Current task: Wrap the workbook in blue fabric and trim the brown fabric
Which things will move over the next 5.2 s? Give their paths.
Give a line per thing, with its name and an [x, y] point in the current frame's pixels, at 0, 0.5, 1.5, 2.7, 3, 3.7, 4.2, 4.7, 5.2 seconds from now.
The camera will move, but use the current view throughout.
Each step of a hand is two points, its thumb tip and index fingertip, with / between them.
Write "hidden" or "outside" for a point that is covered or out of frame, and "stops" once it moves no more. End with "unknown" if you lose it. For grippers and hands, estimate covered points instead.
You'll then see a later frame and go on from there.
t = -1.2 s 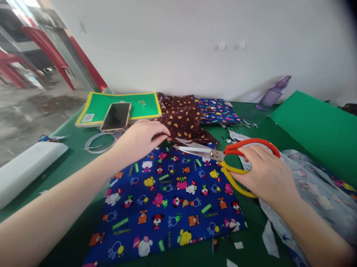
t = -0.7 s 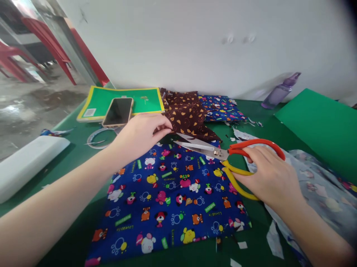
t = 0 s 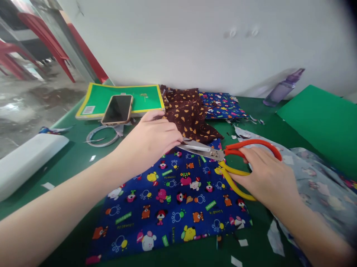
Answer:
scissors with red and yellow handles: [223, 156] [223, 156] [222, 157] [222, 155] [221, 155] [218, 157] [215, 158] [215, 157] [211, 158]
left hand: [181, 141]/[181, 143] [184, 143]/[183, 144] [179, 136]/[179, 139] [164, 131]/[168, 125] [167, 134]/[165, 132] [172, 142]/[174, 142] [175, 146]/[176, 148] stops
right hand: [229, 167]/[240, 154] [230, 167]/[240, 155] [229, 167]/[239, 157] [222, 173]/[235, 158] [224, 169]/[236, 154] [220, 171]/[225, 155] [221, 169]/[226, 156] [221, 170]/[226, 155] [216, 171]/[222, 158]

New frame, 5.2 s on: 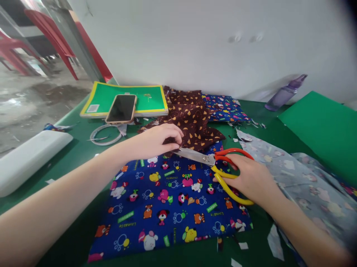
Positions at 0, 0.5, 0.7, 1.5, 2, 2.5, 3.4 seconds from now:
left hand: [180, 146]/[179, 147] [176, 142]/[176, 143] [177, 143]/[177, 144] [177, 141]/[173, 142] [176, 138]/[173, 139] [177, 140]/[174, 142] [181, 125]/[177, 127]
right hand: [218, 173]/[224, 161] [220, 173]/[225, 160] [218, 176]/[224, 161] [220, 174]/[228, 161] [219, 174]/[229, 166] [216, 180]/[223, 161] [220, 171]/[231, 169]

